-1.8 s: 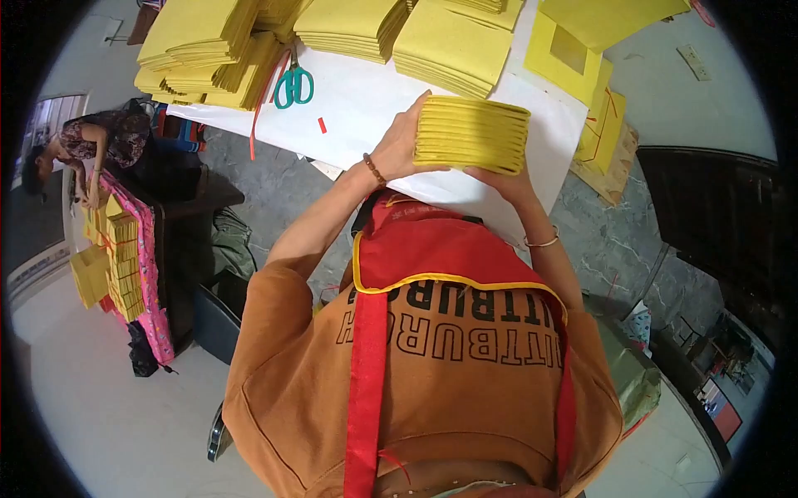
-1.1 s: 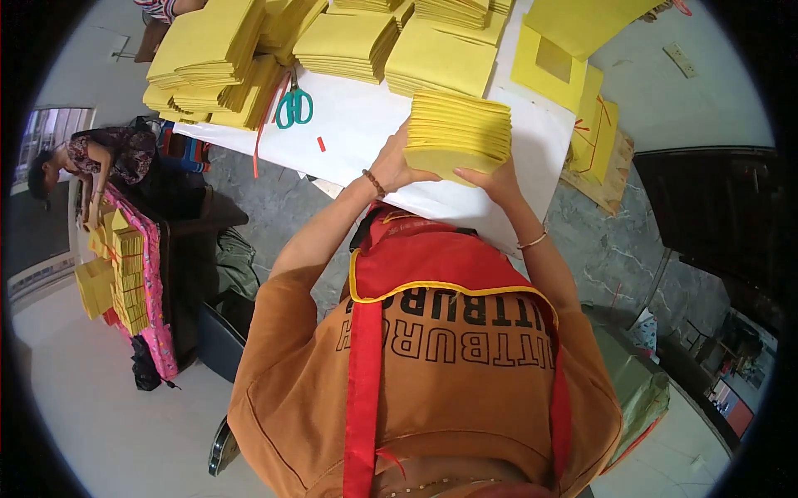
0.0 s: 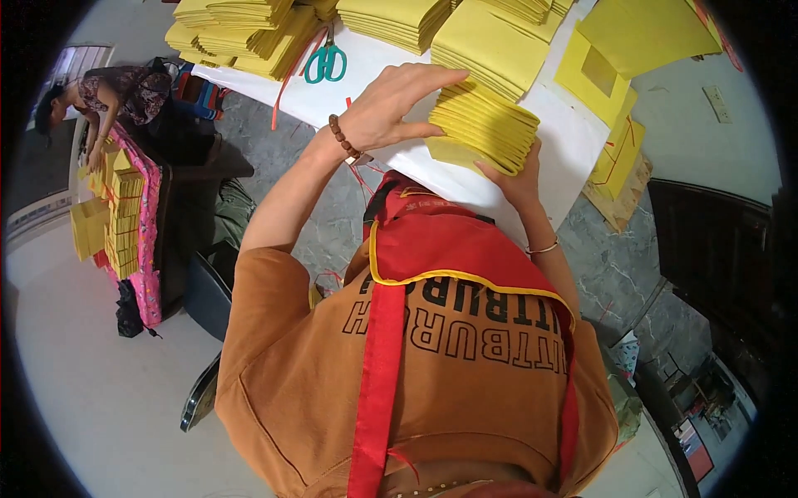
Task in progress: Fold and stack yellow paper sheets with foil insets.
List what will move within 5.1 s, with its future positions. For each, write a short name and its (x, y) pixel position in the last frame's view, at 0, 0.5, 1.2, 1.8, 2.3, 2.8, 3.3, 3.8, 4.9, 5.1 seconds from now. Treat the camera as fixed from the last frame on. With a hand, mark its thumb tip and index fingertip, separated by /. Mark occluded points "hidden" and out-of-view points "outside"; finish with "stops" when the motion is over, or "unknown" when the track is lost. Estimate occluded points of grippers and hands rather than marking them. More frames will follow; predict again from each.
stack of folded yellow papers: (484, 127) (482, 126) (480, 124) (480, 123) (476, 128) (477, 90) (336, 96) (345, 20) outside outside
left hand: (439, 128)/(462, 71) (433, 127)/(463, 74) (424, 120)/(445, 70) (451, 163)/(427, 66) (447, 164)/(440, 105) (445, 143)/(413, 95) (340, 148)/(328, 129) (321, 81)/(339, 73) outside outside

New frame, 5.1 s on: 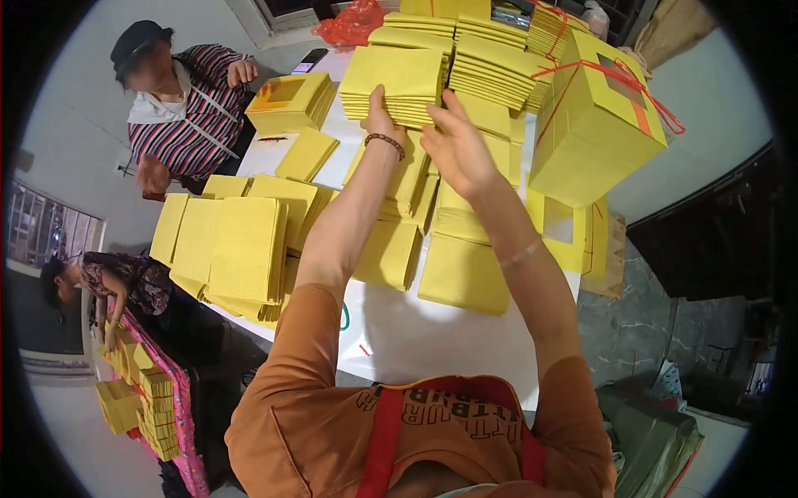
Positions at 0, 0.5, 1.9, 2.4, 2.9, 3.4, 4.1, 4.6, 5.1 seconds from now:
red plastic string: (618, 75) (618, 75) (618, 75) (618, 75) (618, 75) (626, 79) (610, 69) (625, 71) (636, 81)
left hand: (381, 87)/(383, 87) (392, 84)/(394, 91) (393, 105)/(385, 107) (398, 130)/(369, 123) (518, 156)/(517, 140) (589, 88)/(591, 79) (599, 60)/(592, 60) (649, 59)/(647, 68) (644, 58)/(640, 57)
right hand: (429, 108)/(442, 94) (406, 112)/(441, 100) (409, 124)/(448, 104) (416, 149)/(452, 118) (578, 209)/(576, 194) (659, 170)/(648, 161) (673, 87)/(663, 80) (644, 97)/(637, 96) (691, 44)/(688, 47)

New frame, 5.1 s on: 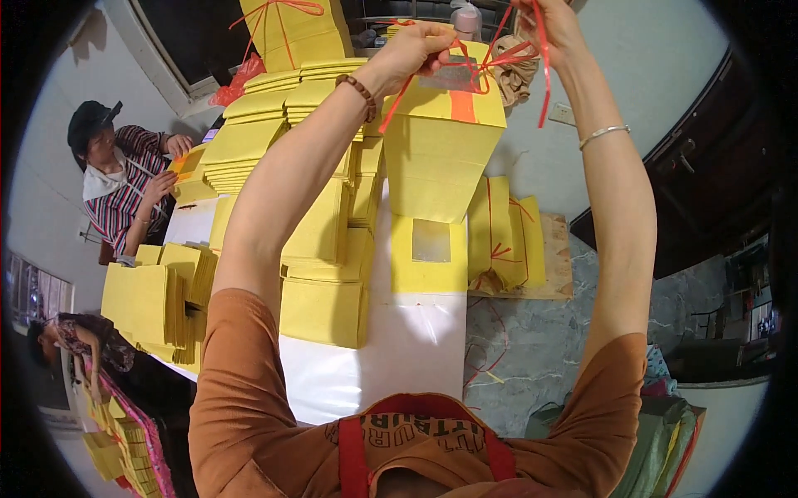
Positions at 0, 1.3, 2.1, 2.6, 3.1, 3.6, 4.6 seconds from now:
red plastic string: (481, 65) (453, 31) (466, 63) (419, 31) (370, 96) (380, 96) (335, 121)
stack of yellow sheets with foil insets: (444, 117) (444, 117) (444, 117) (444, 117) (444, 117) (444, 117) (434, 131)
left hand: (450, 33)/(453, 35) (416, 40)/(409, 13) (411, 61)/(402, 64) (349, 53)/(348, 55) (359, 101)/(359, 97) (369, 135)/(388, 119) (397, 147)/(380, 90)
right hand: outside outside (473, 67)/(469, 59) (501, 66)/(499, 63) (516, 133)/(517, 117) (468, 171)/(475, 153) (465, 158)/(470, 143)

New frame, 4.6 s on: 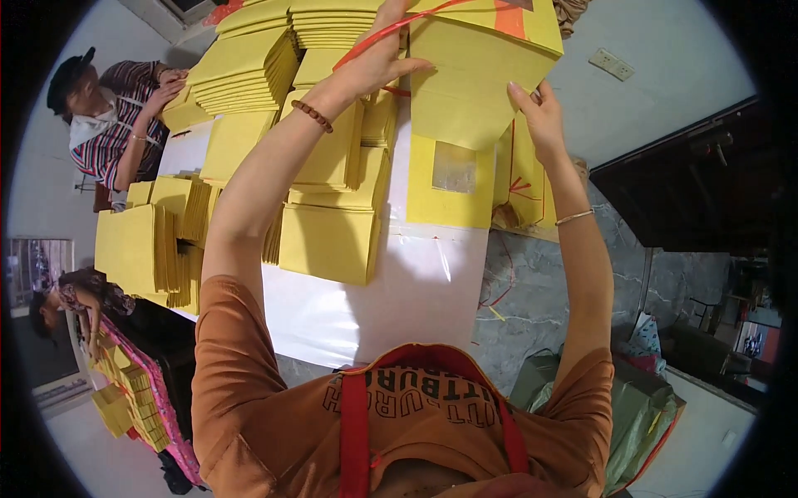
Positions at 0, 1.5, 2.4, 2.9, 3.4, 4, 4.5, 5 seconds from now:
stack of yellow sheets with foil insets: (480, 47) (473, 37) (473, 54) (471, 55) (470, 51) (468, 50) (464, 46) (464, 39)
left hand: (433, 59)/outside (430, 42)/outside (408, 79)/(405, 48) (436, 79)/(414, 52) (437, 74)/(410, 56) (432, 80)/(409, 52) (431, 102)/(436, 81) (466, 94)/(498, 64)
right hand: (511, 83)/(516, 69) (508, 70)/(516, 59) (495, 101)/(524, 66) (488, 101)/(519, 65) (490, 96)/(519, 62) stops

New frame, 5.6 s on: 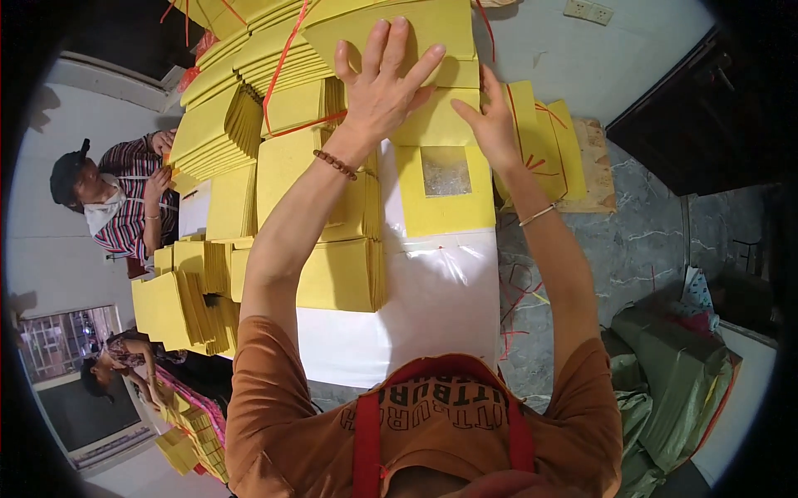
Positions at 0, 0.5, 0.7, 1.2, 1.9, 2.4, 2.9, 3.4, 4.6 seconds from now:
left hand: (424, 89)/(442, 51) (425, 87)/(439, 46) (425, 82)/(432, 41) (424, 82)/(423, 38) (420, 77)/(416, 30) (420, 77)/(419, 32) (420, 83)/(432, 47) (422, 85)/(432, 50) (376, 4)/outside
right hand: (453, 99)/(477, 69) (444, 96)/(473, 75) (444, 96)/(472, 75) (438, 96)/(472, 76) (425, 99)/(477, 82) (435, 90)/(474, 77) (438, 90)/(475, 73) (445, 86)/(468, 78) (459, 82)/(478, 64)

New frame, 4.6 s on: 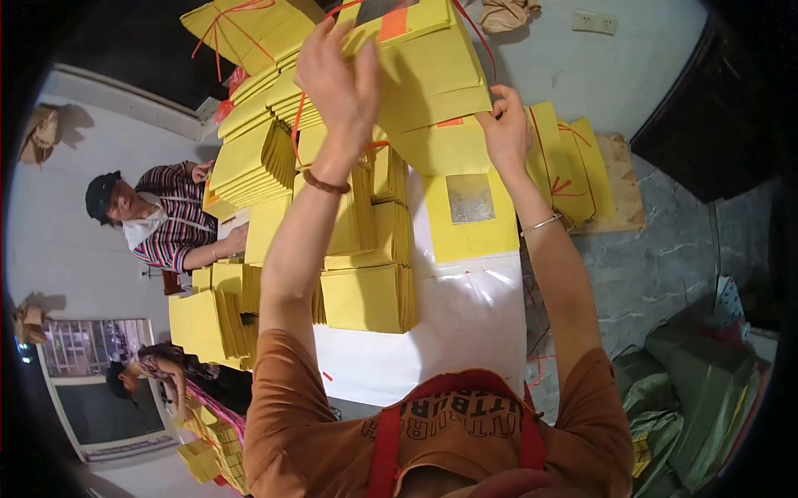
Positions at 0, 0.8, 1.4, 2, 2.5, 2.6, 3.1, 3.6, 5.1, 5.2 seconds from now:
red plastic string: (299, 115) (299, 115) (299, 115) (299, 115) (299, 115) (299, 115) (299, 115) (449, 357) (560, 93) (561, 99)
stack of yellow sheets with foil insets: (418, 62) (397, 61) (377, 59) (386, 122) (467, 350) (461, 352) (458, 363) stops
left hand: (388, 47)/(347, 22) (329, 37)/(349, 42) (317, 47)/(334, 48) (297, 171)/(302, 123) (430, 399)/(414, 352) (427, 395)/(412, 355) (430, 398)/(411, 362) (389, 326)/(395, 314) (575, 59)/(575, 56) (575, 88)/(564, 88)
right hand: (475, 112)/(492, 93) (501, 51)/(484, 69) (448, 35)/(421, 47) (521, 157)/(472, 147) (545, 353)/(517, 348) (524, 335)/(498, 332) (524, 359)/(525, 337) (517, 326)/(512, 302) (471, 81)/(477, 51) (469, 70)/(455, 53)

